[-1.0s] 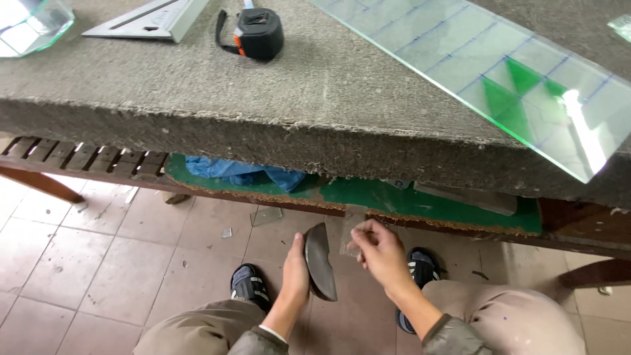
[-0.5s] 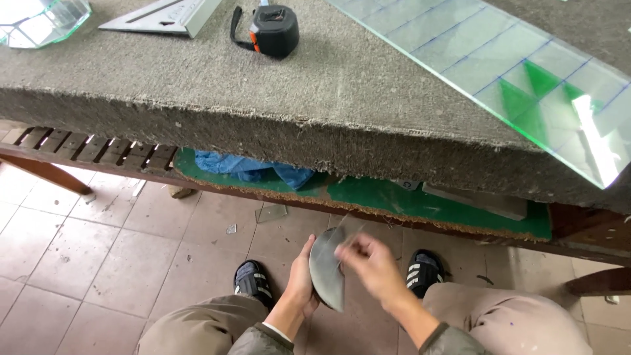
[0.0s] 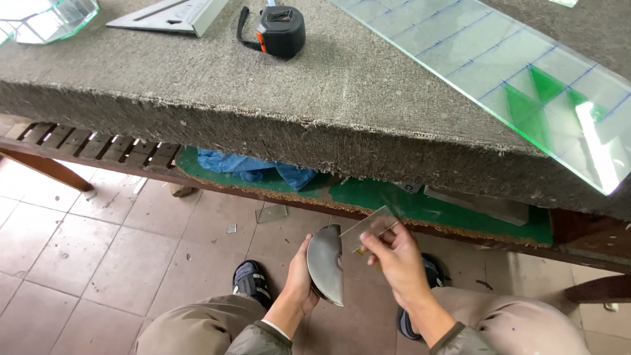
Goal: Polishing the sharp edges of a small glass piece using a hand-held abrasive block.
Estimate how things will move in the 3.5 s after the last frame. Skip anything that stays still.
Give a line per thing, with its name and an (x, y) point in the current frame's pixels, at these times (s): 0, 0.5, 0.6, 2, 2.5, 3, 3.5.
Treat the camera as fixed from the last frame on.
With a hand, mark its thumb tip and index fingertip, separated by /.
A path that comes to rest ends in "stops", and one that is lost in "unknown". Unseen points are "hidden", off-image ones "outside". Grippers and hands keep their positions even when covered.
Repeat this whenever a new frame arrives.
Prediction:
small clear rectangular glass piece: (369, 230) (351, 251) (352, 246) (354, 258) (347, 256) (363, 248) (355, 252)
left hand: (310, 235)/(334, 246) (312, 238)/(337, 246) (311, 237)/(336, 247) (316, 241)/(319, 237) (313, 241)/(315, 238) (305, 232)/(321, 235) (304, 232)/(330, 237)
right hand: (363, 238)/(370, 230) (348, 249)/(350, 245) (346, 252)/(348, 249) (342, 255)/(345, 265) (335, 261)/(339, 269) (363, 238)/(363, 249) (356, 242)/(356, 253)

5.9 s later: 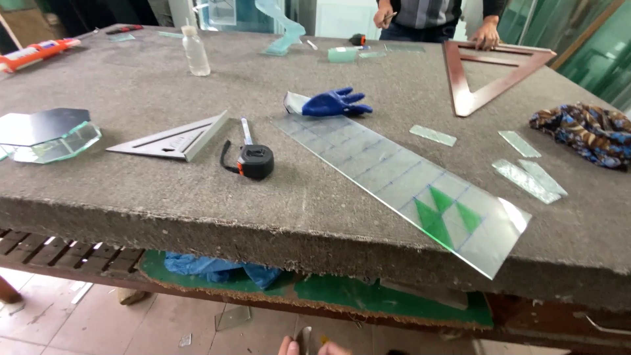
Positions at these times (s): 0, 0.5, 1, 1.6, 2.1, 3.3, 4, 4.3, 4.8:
small clear rectangular glass piece: hidden outside outside outside outside outside outside (330, 342) (317, 345)

